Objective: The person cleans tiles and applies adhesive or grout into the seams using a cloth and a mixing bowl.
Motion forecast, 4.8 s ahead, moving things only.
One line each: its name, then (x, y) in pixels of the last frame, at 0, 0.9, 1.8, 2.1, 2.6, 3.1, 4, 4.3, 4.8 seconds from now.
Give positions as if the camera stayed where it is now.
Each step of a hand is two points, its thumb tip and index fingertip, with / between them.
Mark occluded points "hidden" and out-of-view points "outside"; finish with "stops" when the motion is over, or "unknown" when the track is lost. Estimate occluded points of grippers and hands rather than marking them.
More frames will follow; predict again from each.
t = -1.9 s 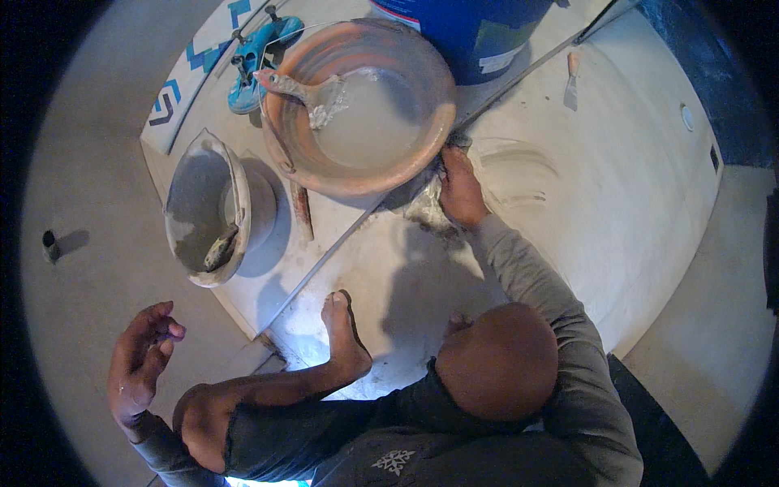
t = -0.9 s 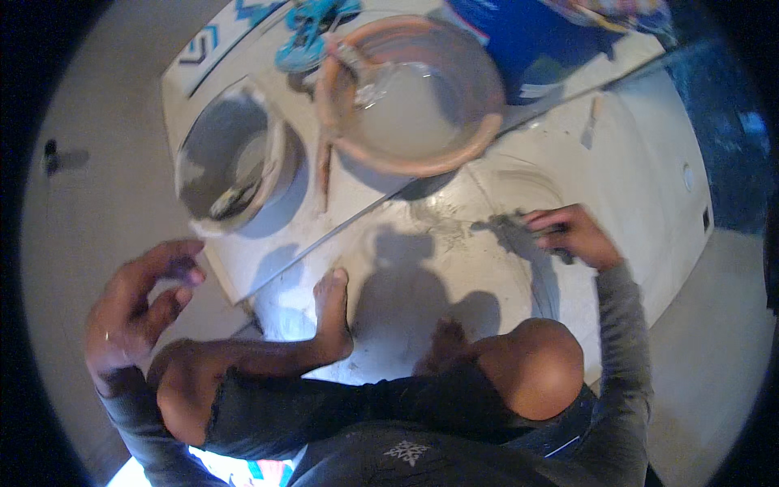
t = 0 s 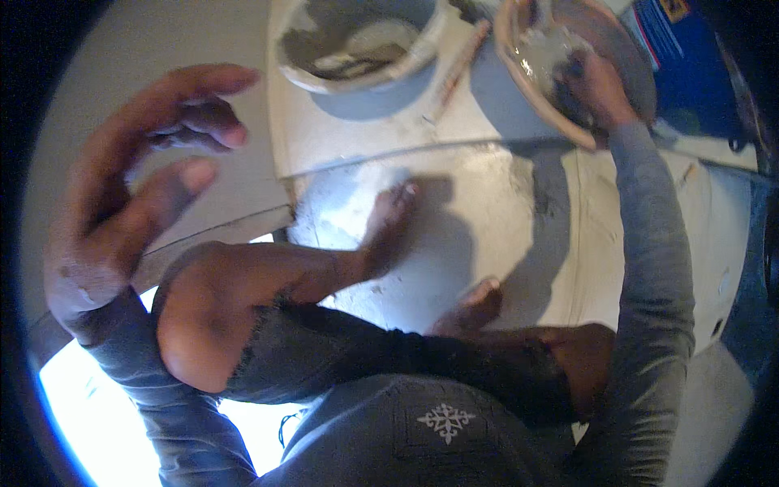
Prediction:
grey wiping cloth: (568, 83) (564, 90) (548, 62) (528, 83) (587, 62) hidden hidden (571, 58) (582, 32)
left hand: (204, 184)/(234, 83) (346, 132)/(416, 24) (582, 47)/(582, 51) (547, 90)/(555, 80) (591, 58)/(591, 42) (559, 79)/(572, 70) (539, 69)/(545, 66) (554, 33)/(564, 35) outside
right hand: (567, 83)/(565, 63) (579, 76)/(567, 62) (623, 85)/(619, 69) (657, 112)/(653, 98) (617, 89)/(621, 76) (612, 92)/(616, 84) (617, 98)/(621, 82) (608, 102)/(616, 83) (606, 69)/(607, 57)

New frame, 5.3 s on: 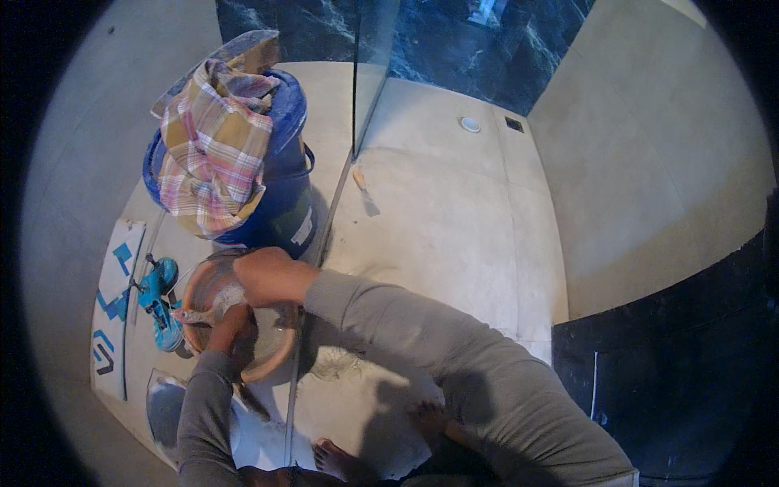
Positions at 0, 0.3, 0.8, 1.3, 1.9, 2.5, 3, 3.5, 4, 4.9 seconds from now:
grey wiping cloth: (223, 315) (228, 317) (206, 310) (227, 305) (229, 296) (221, 312) (225, 297) (226, 308) (206, 280) (374, 286)
left hand: (251, 317)/(251, 305) (212, 305)/(210, 281) (160, 293)/(167, 287) (213, 278)/(228, 275) (201, 275)/(215, 274) (209, 284)/(219, 278) (203, 289)/(213, 296) (213, 293)/(207, 293) (171, 263)/(168, 249) (210, 416)/(197, 397)
right hand: (254, 297)/(255, 284) (258, 306)/(246, 284) (214, 309)/(216, 299) (228, 315)/(207, 294) (212, 276)/(222, 284) (207, 309)/(204, 294) (215, 280)/(221, 288) (241, 301)/(238, 289) (219, 271)/(220, 266) (389, 272)/(410, 256)

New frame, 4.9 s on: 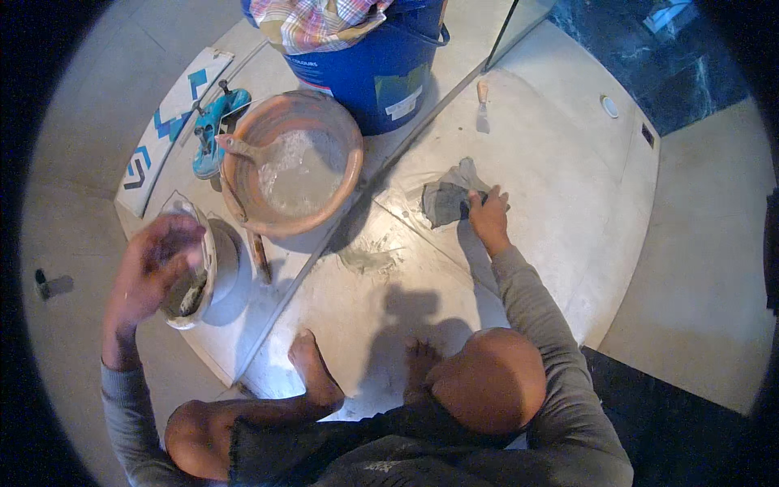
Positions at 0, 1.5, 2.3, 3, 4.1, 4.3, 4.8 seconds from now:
grey wiping cloth: (448, 201) (445, 163) (387, 188) (426, 173) (341, 241) (343, 275) (297, 163)
left hand: (198, 256)/(196, 230) (176, 281)/(175, 258) (176, 265)/(177, 256) (163, 301)/(162, 279) (164, 306)/(165, 279) (164, 313)/(163, 286) (199, 207)/(202, 181)
right hand: (471, 195)/(499, 191) (450, 181)/(449, 166) (399, 194)/(391, 184) (425, 187)/(435, 164) (354, 264)/(341, 256) (353, 284)/(341, 275) (292, 174)/(289, 173)

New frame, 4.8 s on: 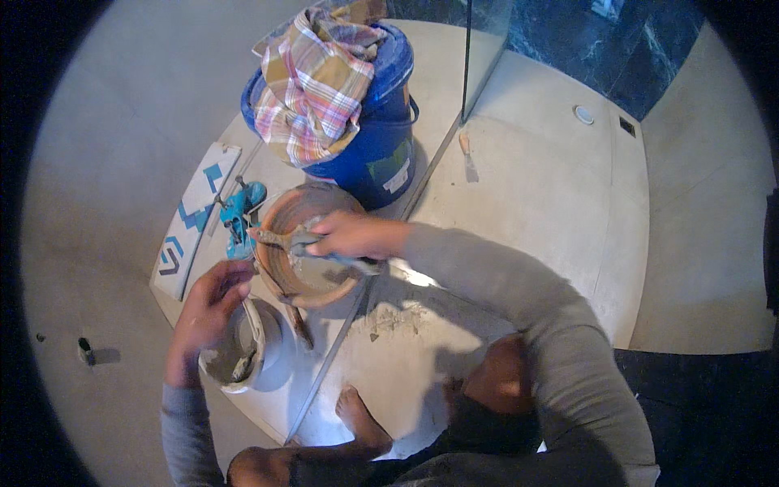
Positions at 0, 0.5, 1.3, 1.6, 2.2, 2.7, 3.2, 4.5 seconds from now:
grey wiping cloth: (319, 246) (310, 246) (299, 245) (300, 243) (302, 238) (324, 268) (310, 253) (289, 242)
left hand: (247, 290)/(246, 269) (326, 275)/(325, 262) (294, 249)/(298, 231) (334, 256)/(335, 252) (279, 220)/(280, 210) (336, 246)/(333, 237) (300, 227)/(306, 209) (282, 217)/(293, 209)
right hand: (318, 256)/(315, 255) (329, 263)/(331, 256) (317, 252)/(310, 232) (329, 250)/(331, 231) (330, 227)/(331, 203) (341, 219)/(346, 194) (331, 235)/(325, 203) (291, 241)/(298, 238)

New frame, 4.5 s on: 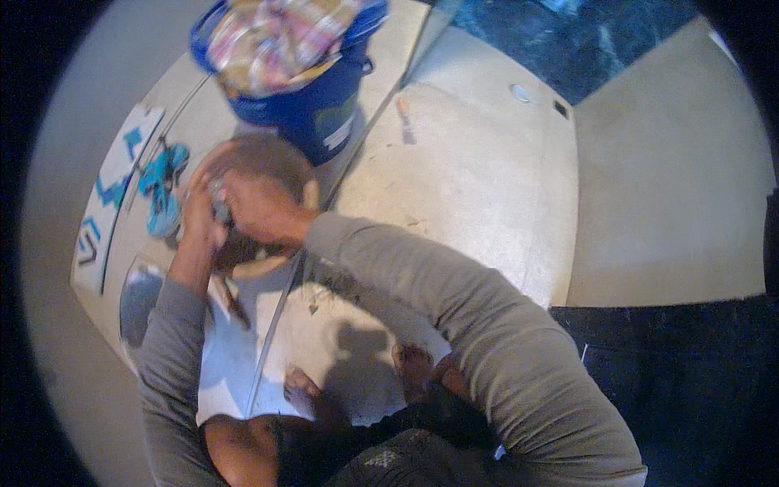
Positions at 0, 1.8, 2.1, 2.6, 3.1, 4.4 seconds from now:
grey wiping cloth: (220, 201) hidden hidden hidden hidden (300, 143)
left hand: (211, 173)/(224, 164) (207, 175)/(222, 179) (209, 183)/(223, 183) (209, 160)/(232, 168) (212, 164)/(222, 161) (254, 107)/(254, 132)
right hand: (225, 196)/(233, 193) (213, 182)/(224, 184) (213, 203)/(218, 184) (218, 173)/(230, 175) (227, 162)/(229, 169) (366, 107)/(354, 105)

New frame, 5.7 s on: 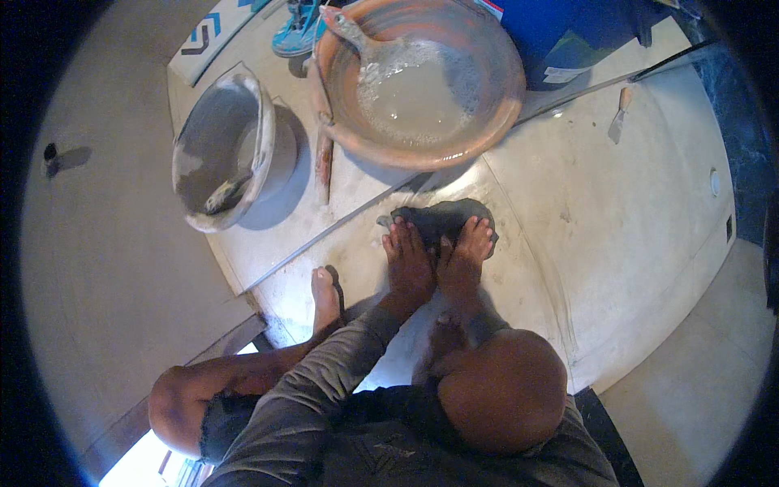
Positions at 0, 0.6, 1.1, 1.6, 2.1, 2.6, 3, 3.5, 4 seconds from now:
grey wiping cloth: (441, 223) (425, 198) (407, 205) (422, 241) (444, 217) (396, 206) (425, 205) (466, 232) (484, 220)
left hand: (429, 248)/(409, 225) (402, 224)/(399, 207) (380, 225)/(385, 218) (382, 238)/(389, 238) (362, 225)/(358, 225) (358, 223)/(354, 222) (366, 220)/(363, 217) stops
right hand: (443, 239)/(474, 218) (435, 192)/(445, 168) (417, 217)/(411, 204) (428, 232)/(422, 219) (433, 221)/(459, 200) (386, 228)/(386, 209) (425, 220)/(427, 198) (469, 249)/(474, 225) (480, 236)/(490, 211)

